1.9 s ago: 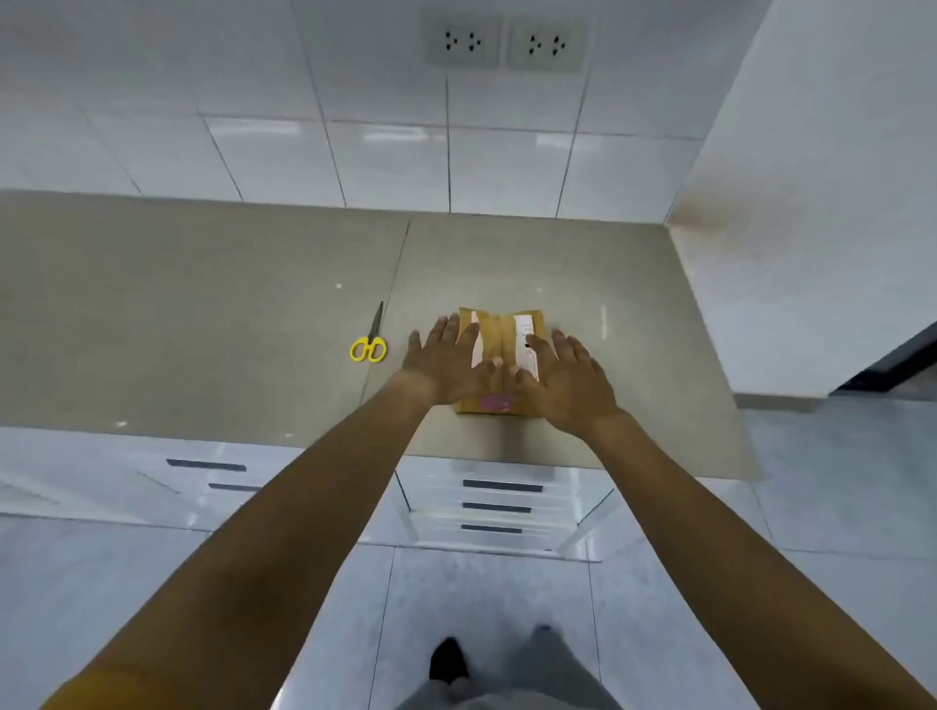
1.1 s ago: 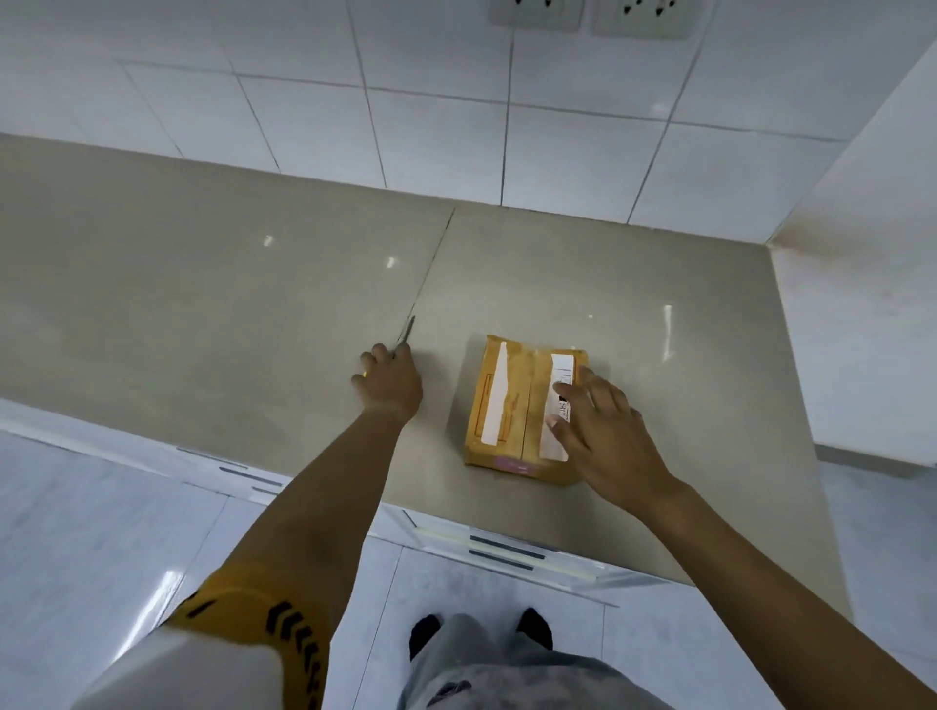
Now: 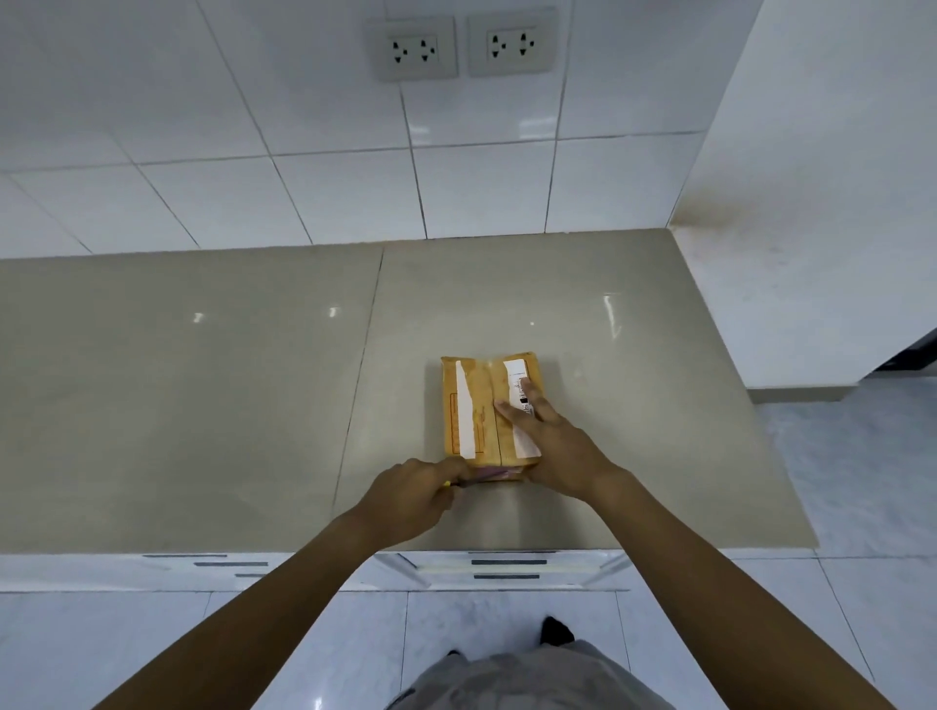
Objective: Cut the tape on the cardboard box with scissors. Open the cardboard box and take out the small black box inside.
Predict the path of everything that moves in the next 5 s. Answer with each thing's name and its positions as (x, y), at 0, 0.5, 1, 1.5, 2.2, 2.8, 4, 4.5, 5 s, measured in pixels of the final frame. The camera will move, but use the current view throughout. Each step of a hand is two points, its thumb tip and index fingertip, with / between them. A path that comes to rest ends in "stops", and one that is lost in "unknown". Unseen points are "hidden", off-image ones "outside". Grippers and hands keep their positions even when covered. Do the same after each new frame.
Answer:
yellow-handled scissors: (454, 480) (429, 400) (425, 408) (404, 440) stops
brown cardboard box: (492, 416) (495, 408) (501, 415) (505, 415) (504, 417) (510, 418) (515, 414) (512, 410) (505, 413)
strip of clear packing tape: (493, 410) (493, 410) (493, 410) (493, 410) (504, 409) (539, 385) (607, 404) (625, 390) (625, 390)
left hand: (455, 483)/(471, 466) (402, 440)/(415, 404) (430, 434)/(420, 403) (472, 430)/(470, 387) (467, 431)/(467, 388) (534, 450)/(464, 390) (538, 431)/(491, 407) (481, 403)/(424, 354) (426, 404)/(378, 359)
right hand: (512, 469)/(500, 397) (506, 464)/(491, 426) (514, 487)/(501, 455) (517, 471)/(499, 454) (507, 468)/(502, 453) (559, 381)/(549, 394) (593, 447)/(596, 442) (539, 405)/(565, 366) (568, 426)/(554, 399)

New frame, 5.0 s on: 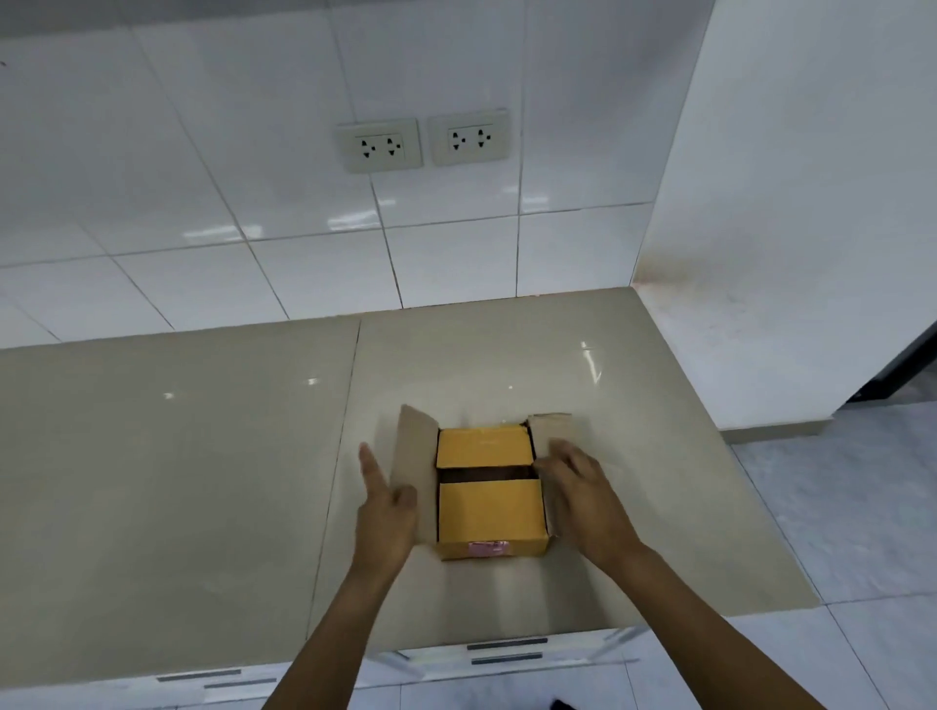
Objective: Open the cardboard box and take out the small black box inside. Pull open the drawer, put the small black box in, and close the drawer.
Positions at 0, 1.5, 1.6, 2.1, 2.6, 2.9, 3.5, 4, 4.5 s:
brown cardboard box: (489, 487) (488, 486) (492, 489) (485, 440) (487, 443) (490, 446) stops
small black box: hidden (475, 495) (475, 495) (475, 495) (483, 510) (510, 597) (566, 650) (570, 658) (565, 648)
white drawer with dark handle: hidden hidden hidden hidden hidden hidden (516, 661) (511, 641) (518, 680)
left hand: (407, 484)/(356, 441) (486, 554)/(433, 464) (488, 553)/(434, 466) (490, 516)/(436, 440) (486, 516)/(440, 440) (486, 520)/(439, 441) (439, 670)/(507, 673) (458, 632)/(508, 637) (469, 679)/(516, 680)
right hand: (554, 495)/(537, 468) (508, 441)/(515, 395) (506, 430)/(517, 411) (470, 479)/(482, 473) (501, 504)/(499, 470) (542, 593)/(529, 549) (541, 603)/(529, 554) stops

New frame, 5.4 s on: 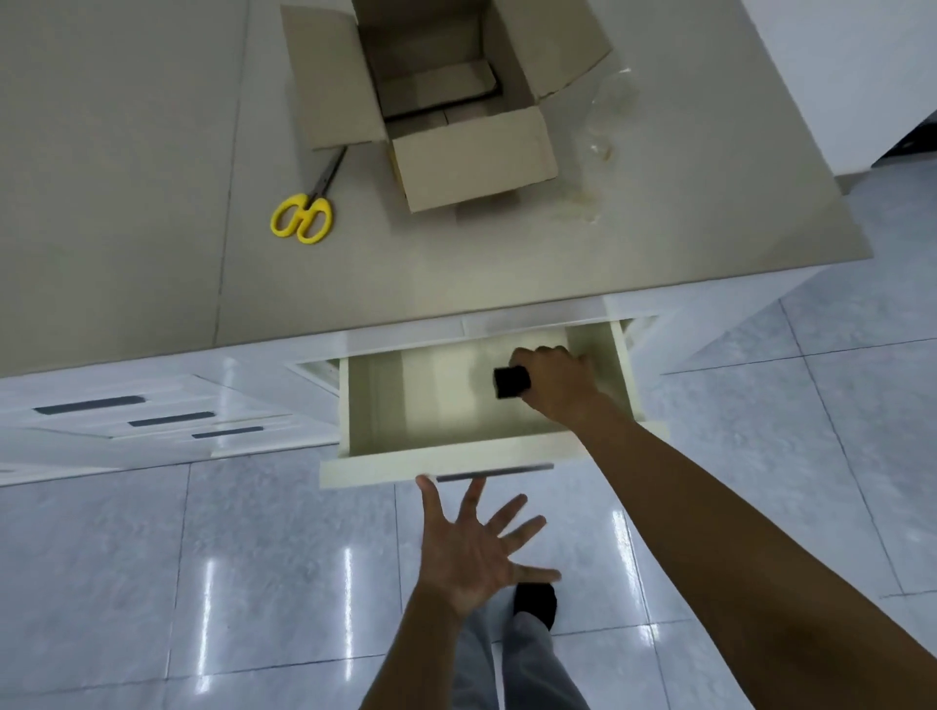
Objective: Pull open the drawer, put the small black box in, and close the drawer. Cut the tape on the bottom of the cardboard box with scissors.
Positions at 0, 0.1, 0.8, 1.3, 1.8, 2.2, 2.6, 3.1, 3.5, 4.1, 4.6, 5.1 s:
yellow-handled scissors: (310, 205) (310, 205) (310, 205) (310, 205) (310, 205) (310, 205) (310, 205) (310, 205) (310, 205) (310, 205) (283, 134) outside
brown cardboard box: (447, 95) (447, 95) (447, 95) (447, 95) (447, 95) (447, 95) (447, 95) (438, 58) (456, 43) (452, 66) (443, 69) (441, 71)
small black box: (520, 381) (522, 398) (531, 424) (531, 424) hidden hidden hidden hidden hidden hidden hidden hidden
white drawer with dark handle: (490, 447) (491, 453) (489, 462) (492, 442) (475, 372) (467, 354) (478, 346) stops
left hand: (431, 476)/(504, 469) (431, 482)/(505, 478) (424, 473)/(503, 466) (415, 435)/(505, 435) (408, 371)/(496, 357) (411, 353)/(476, 343) (472, 334)/(502, 360) (366, 185)/(394, 35) outside/(393, 4) (284, 94)/(264, 112) (281, 153)/(274, 151) outside
right hand: (527, 385)/(517, 369) (538, 398)/(522, 384) (481, 370)/(485, 289) (481, 368)/(494, 279) (478, 367)/(492, 282) (477, 366)/(491, 280) (477, 347)/(490, 294) (525, 214)/(487, 142) (462, 77)/outside (458, 37)/outside outside outside

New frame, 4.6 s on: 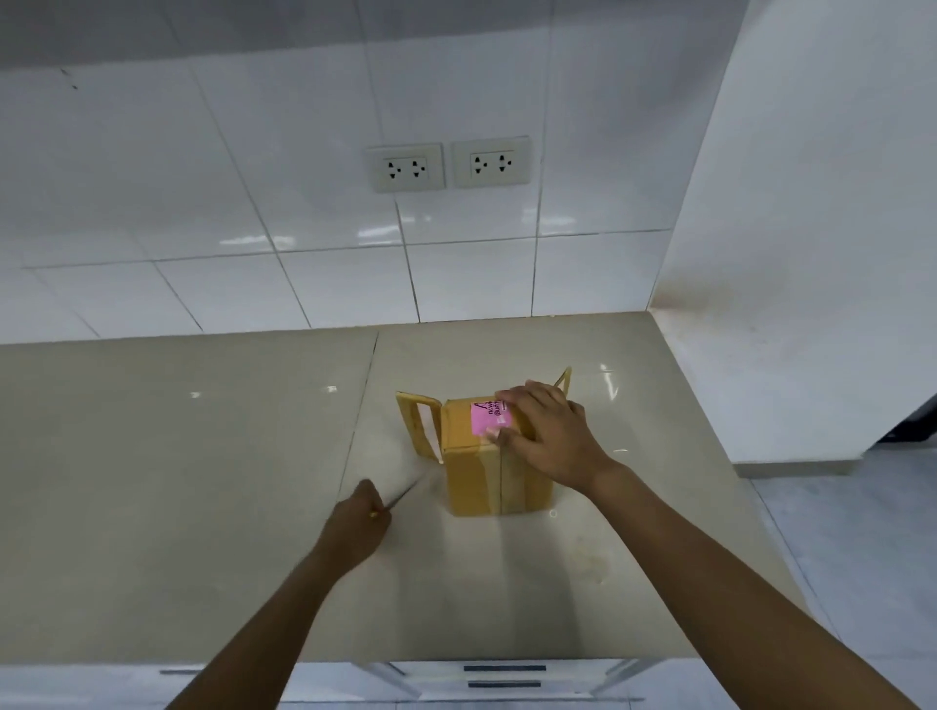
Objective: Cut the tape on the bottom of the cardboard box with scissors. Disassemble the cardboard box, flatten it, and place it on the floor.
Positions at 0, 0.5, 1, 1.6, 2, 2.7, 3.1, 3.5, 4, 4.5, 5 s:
yellow-handled scissors: (388, 507) (423, 452) (446, 460) (386, 516) (380, 554) stops
brown cardboard box: (495, 454) (494, 455) (493, 459) (483, 457) (484, 458) (487, 445) (479, 434) (470, 415) stops
strip of clear packing tape: (502, 480) (502, 480) (502, 480) hidden hidden (515, 540) (523, 534) (513, 544) (564, 516) hidden hidden
left hand: (381, 511)/(378, 511) (432, 452)/(436, 460) (452, 461)/(448, 466) (372, 550)/(370, 528) (405, 472)/(373, 434) (493, 426)/(475, 389) (466, 388)/(459, 374) (452, 378)/(446, 364) (456, 381)/(454, 369) (458, 383)/(451, 372) (462, 418)/(449, 363)
right hand: (493, 427)/(498, 394) (496, 420)/(494, 395) (493, 411)/(490, 400) (484, 406)/(483, 396) (484, 408)/(484, 397) (515, 614)/(522, 582) (517, 618)/(535, 574) (527, 574)/(519, 531) (572, 500)/(570, 505) (559, 499)/(572, 467) (522, 449)/(530, 456)

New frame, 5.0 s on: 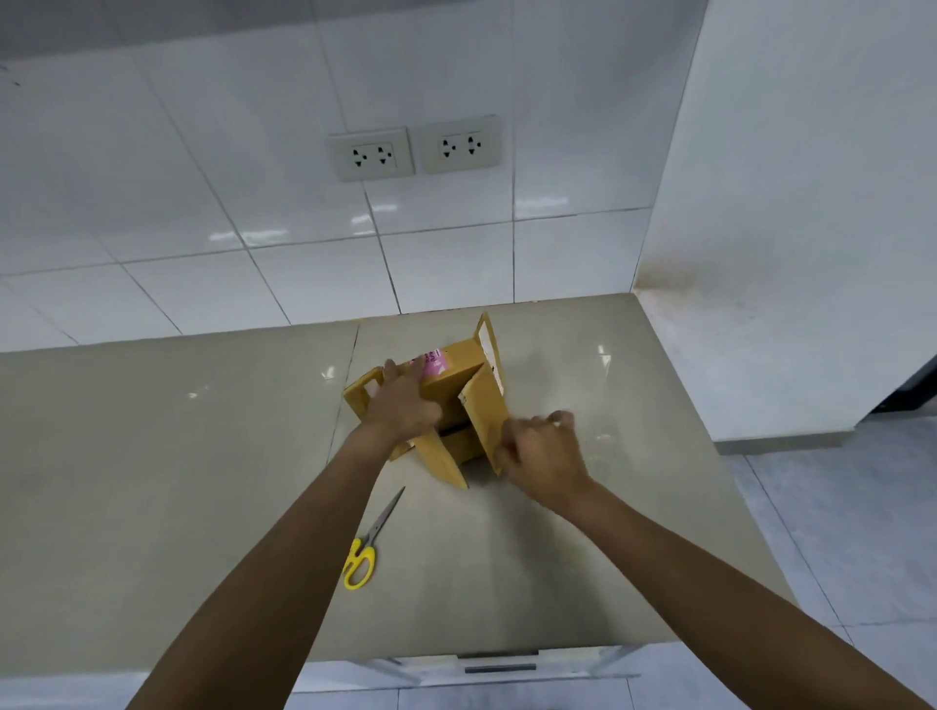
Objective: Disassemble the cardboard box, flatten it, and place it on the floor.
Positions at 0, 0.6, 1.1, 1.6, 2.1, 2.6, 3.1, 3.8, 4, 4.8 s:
brown cardboard box: (447, 405) (428, 414) (443, 498) (451, 490) (446, 482) (439, 436) (436, 464) (434, 481) (430, 471) (431, 505)
left hand: (436, 413)/(423, 356) (359, 457)/(380, 411) (397, 569)/(385, 480) (443, 482)/(387, 456) (343, 492)/(354, 495) (325, 439)/(349, 407) (324, 510)/(347, 453) (358, 432)/(376, 500) (370, 430)/(399, 486) (358, 483)/(354, 475)
right hand: (498, 442)/(508, 448) (482, 394)/(479, 355) (465, 417)/(481, 421) (486, 420)/(494, 387) (543, 447)/(532, 443) (534, 471)/(530, 462) (521, 405)/(517, 450) (478, 461)/(481, 466) (491, 459)/(483, 460) (466, 457)/(465, 469)

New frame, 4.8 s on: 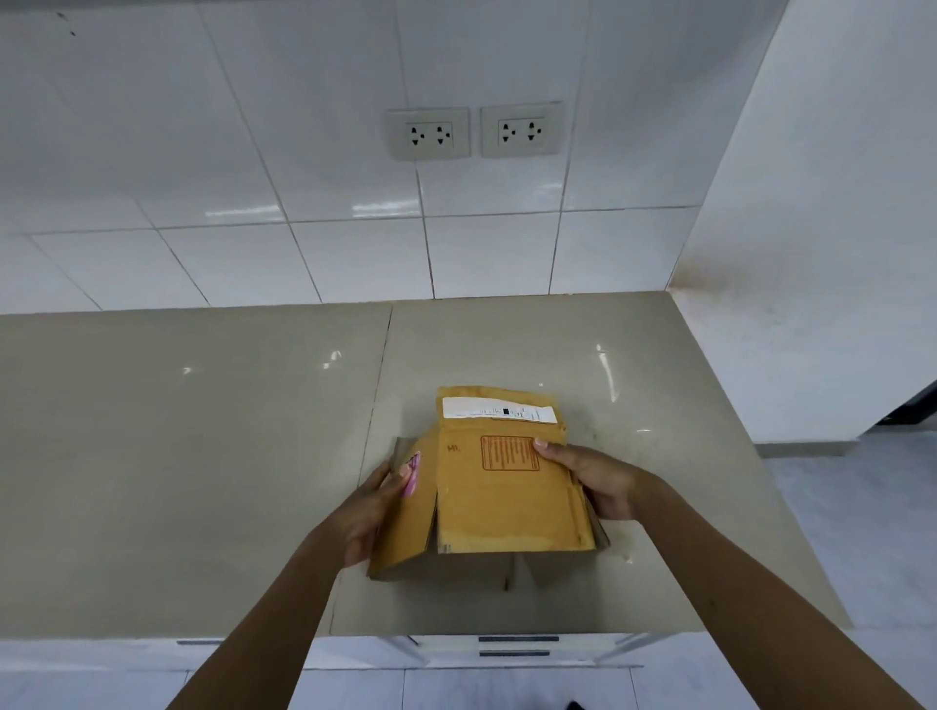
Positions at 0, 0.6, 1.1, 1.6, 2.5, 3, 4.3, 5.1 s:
brown cardboard box: (486, 487) (479, 463) (475, 461) (474, 465) (462, 504) (465, 504) (457, 506) (504, 588)
left hand: (416, 461)/(401, 455) (408, 445)/(394, 453) (409, 440)/(390, 456) (413, 444)/(404, 457) (423, 500)/(363, 436) (447, 562)/(435, 466) (377, 475)/(359, 489) (399, 574)/(365, 554)
right hand: (530, 441)/(518, 454) (543, 423)/(542, 432) (542, 415)/(551, 415) (525, 419)/(528, 435) (528, 494)/(550, 443) (467, 522)/(485, 465) (539, 478)/(567, 469) (616, 543)/(617, 513)

